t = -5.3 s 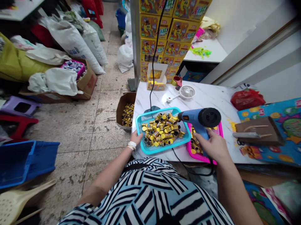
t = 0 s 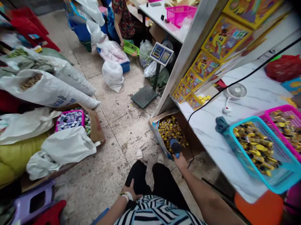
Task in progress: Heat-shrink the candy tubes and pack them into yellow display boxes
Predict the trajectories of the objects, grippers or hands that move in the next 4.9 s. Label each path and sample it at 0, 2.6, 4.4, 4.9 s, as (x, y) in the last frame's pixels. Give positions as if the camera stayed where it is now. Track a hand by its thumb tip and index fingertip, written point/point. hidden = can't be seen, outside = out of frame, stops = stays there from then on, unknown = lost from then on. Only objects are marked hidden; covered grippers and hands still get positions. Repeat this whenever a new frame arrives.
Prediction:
blue heat gun: (175, 147) (187, 149) (157, 164) (157, 157)
open cardboard box of candy tubes: (175, 134) (178, 145) (154, 165) (153, 162)
right hand: (174, 154)/(178, 154) (187, 156)/(188, 152) (164, 165)/(162, 162) (163, 161)/(162, 156)

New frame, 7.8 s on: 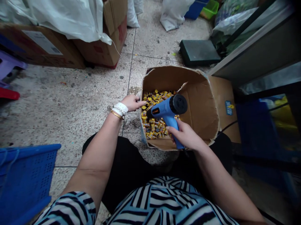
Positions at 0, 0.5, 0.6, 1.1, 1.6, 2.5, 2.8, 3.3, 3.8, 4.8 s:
blue heat gun: (167, 109) (175, 125) (169, 127) (166, 116) (170, 91) (170, 87) (179, 88) (194, 87) (197, 98) (191, 125)
open cardboard box of candy tubes: (179, 109) (178, 109) (178, 109) (179, 110) (176, 111) (170, 116) (169, 116) (169, 115) (171, 111) (175, 107)
left hand: (147, 104)/(138, 108) (141, 104)/(136, 108) (142, 104)/(137, 107) (147, 101)/(136, 87) (137, 100)/(136, 99) (140, 97)/(139, 96) unknown
right hand: (168, 128)/(171, 129) (178, 144)/(182, 144) (175, 147)/(178, 146) (169, 135)/(172, 136) (167, 107)/(170, 110) (171, 104)/(174, 106) (176, 102)/(180, 106) (190, 101)/(194, 104) (193, 110)/(196, 113) (195, 145)/(200, 148)

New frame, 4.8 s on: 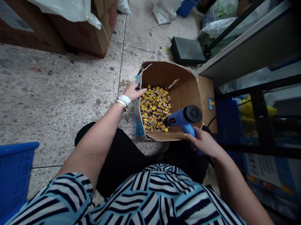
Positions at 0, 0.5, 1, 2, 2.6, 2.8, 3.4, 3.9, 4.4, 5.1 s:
blue heat gun: (182, 117) (193, 121) (193, 118) (190, 108) (188, 106) (184, 102) (190, 95) (176, 103) (180, 95) (176, 119)
right hand: (185, 135)/(190, 137) (192, 136)/(196, 136) (191, 132)/(195, 135) (188, 122)/(191, 125) (186, 117)/(190, 120) (183, 115)/(185, 118) (187, 106)/(188, 109) (177, 115)/(180, 117) (176, 109)/(179, 110) (183, 136)/(182, 131)

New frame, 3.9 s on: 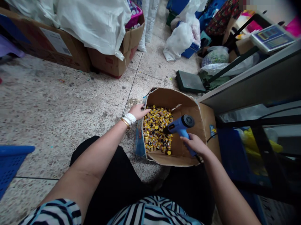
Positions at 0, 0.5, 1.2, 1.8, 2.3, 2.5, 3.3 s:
blue heat gun: (180, 126) (184, 119) (179, 142) (171, 135) (173, 139) (169, 141) (172, 142)
left hand: (150, 111)/(146, 107) (149, 111)/(146, 108) (150, 112)/(147, 108) (151, 112)/(147, 109) (149, 115)/(146, 111) (150, 115)/(145, 111) (149, 115)/(144, 116)
right hand: (181, 138)/(184, 140) (180, 132)/(182, 133) (187, 162)/(186, 157) (176, 153)/(177, 149) (183, 158)/(182, 154) (180, 159)/(180, 154) (182, 160)/(182, 155)

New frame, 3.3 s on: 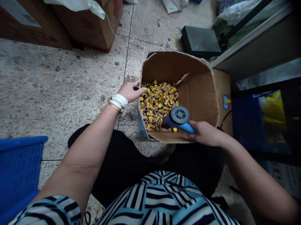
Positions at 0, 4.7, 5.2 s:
blue heat gun: (176, 119) (194, 93) (172, 87)
open cardboard box of candy tubes: (178, 98) (171, 113) (169, 109)
left hand: (146, 90)/(140, 93) (134, 97)/(135, 95) (128, 91)/(128, 90)
right hand: (187, 136)/(188, 131) (180, 105)/(181, 109) (166, 98)/(168, 99)

